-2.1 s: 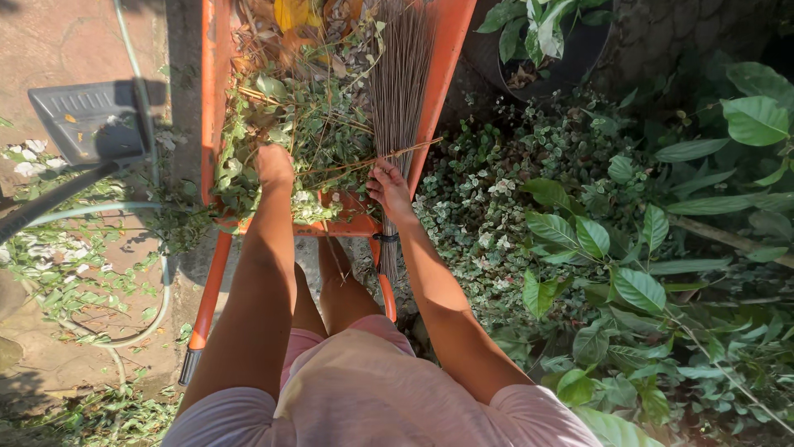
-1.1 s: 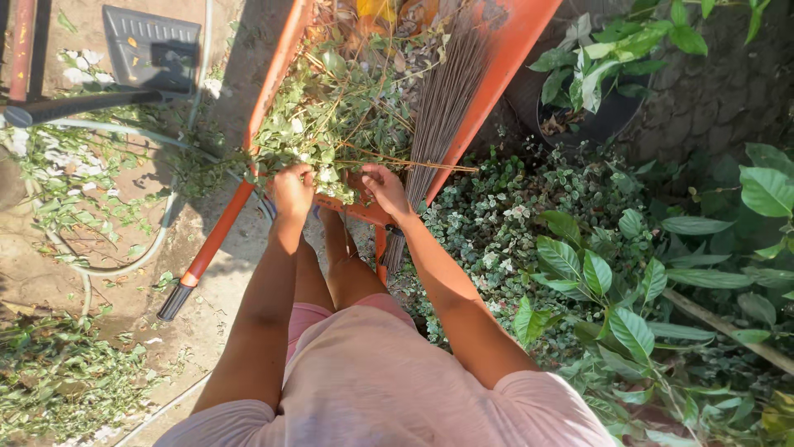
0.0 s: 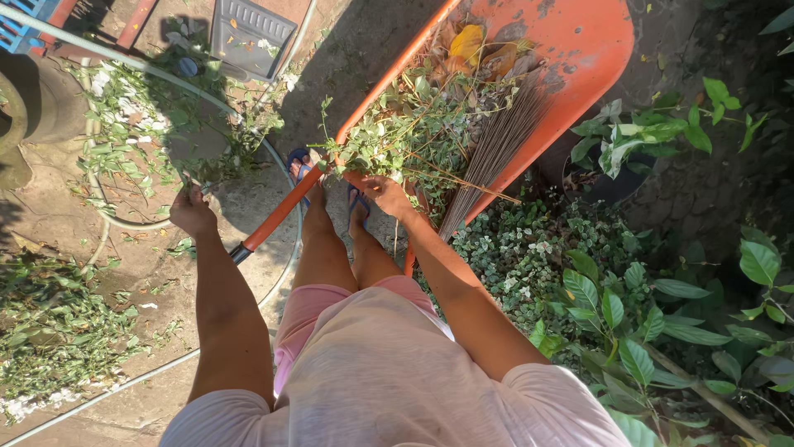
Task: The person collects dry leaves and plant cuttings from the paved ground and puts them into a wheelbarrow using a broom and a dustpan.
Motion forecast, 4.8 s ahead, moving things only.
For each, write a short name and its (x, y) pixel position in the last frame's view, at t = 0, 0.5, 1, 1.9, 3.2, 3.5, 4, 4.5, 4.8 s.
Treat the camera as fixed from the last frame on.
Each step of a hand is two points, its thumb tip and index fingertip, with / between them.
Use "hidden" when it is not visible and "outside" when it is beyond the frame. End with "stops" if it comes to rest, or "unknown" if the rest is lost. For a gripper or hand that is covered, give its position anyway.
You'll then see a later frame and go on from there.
long leafy vine cuttings with white flowers: (238, 143) (217, 119) (220, 128) (230, 111) outside (507, 10) (563, 103) (559, 136) (563, 140)
left hand: (199, 182)/(199, 179) (224, 183)/(236, 175) (247, 247)/(261, 233) (326, 248)/(339, 237) (312, 68)/(295, 57) (410, 35)/outside (442, 24)/(421, 10) (399, 123)/(409, 105) (436, 72)/(436, 66)
right hand: (367, 192)/(365, 181) (343, 162)/(336, 151) (302, 135)/(301, 142) (260, 80)/(259, 84) (439, 1)/(441, 5) (606, 71)/(595, 39) (623, 152)/(619, 134) (611, 167)/(608, 154) (602, 168)/(603, 149)

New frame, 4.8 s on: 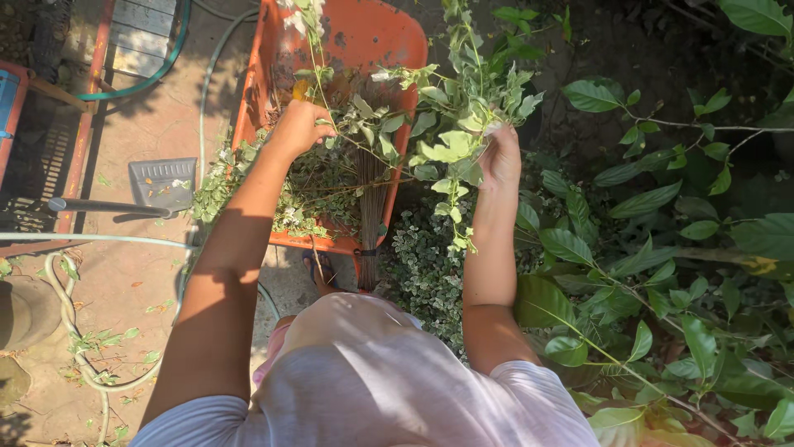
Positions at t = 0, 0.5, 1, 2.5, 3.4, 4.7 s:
long leafy vine cuttings with white flowers: (440, 118) (471, 88) (302, 126) (277, 178) (306, 159) (333, 192)
left hand: (332, 133)/(330, 129) outside (245, 147)/(238, 135) (239, 268)/(211, 255) (268, 228)/(262, 213) (268, 199)/(261, 180)
right hand: (495, 121)/(488, 107) (502, 134)/(512, 116) (335, 176)/(341, 154) (312, 131)/(317, 94) (376, 138)/(375, 124) (467, 203)/(480, 193)

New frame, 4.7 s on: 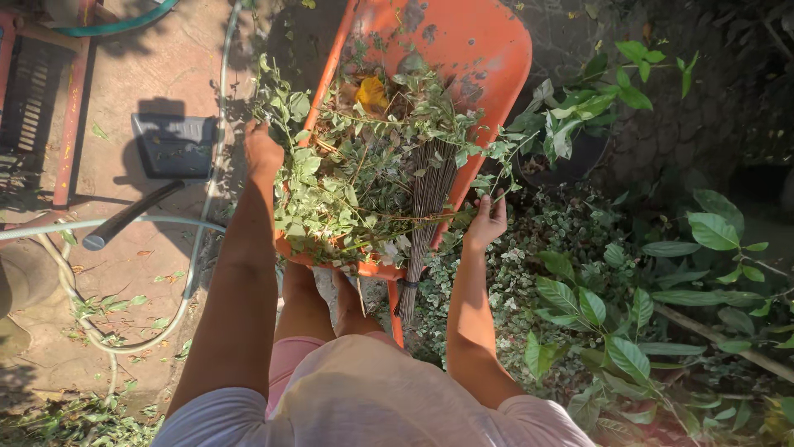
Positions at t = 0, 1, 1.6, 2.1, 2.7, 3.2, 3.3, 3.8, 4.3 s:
long leafy vine cuttings with white flowers: (347, 155) (344, 187) (345, 159) (360, 103) (384, 74) (350, 99) (352, 103) (358, 140) (357, 137)
left hand: (271, 146)/(265, 121) (264, 231)/(265, 167) (247, 156)/(236, 138) (258, 44)/(249, 32) (375, 43)/(353, 38) (296, 59)/(292, 55) (242, 90)/(245, 102) (279, 158)/(277, 154) (326, 87)/(326, 86)
right hand: (486, 197)/(500, 188) (466, 222)/(478, 214) (455, 203)/(467, 192) (439, 158)/(449, 142) (418, 122)/(435, 106) (367, 153)/(383, 134) (371, 176)/(384, 156) (346, 218)/(371, 197) (372, 216)/(390, 199)

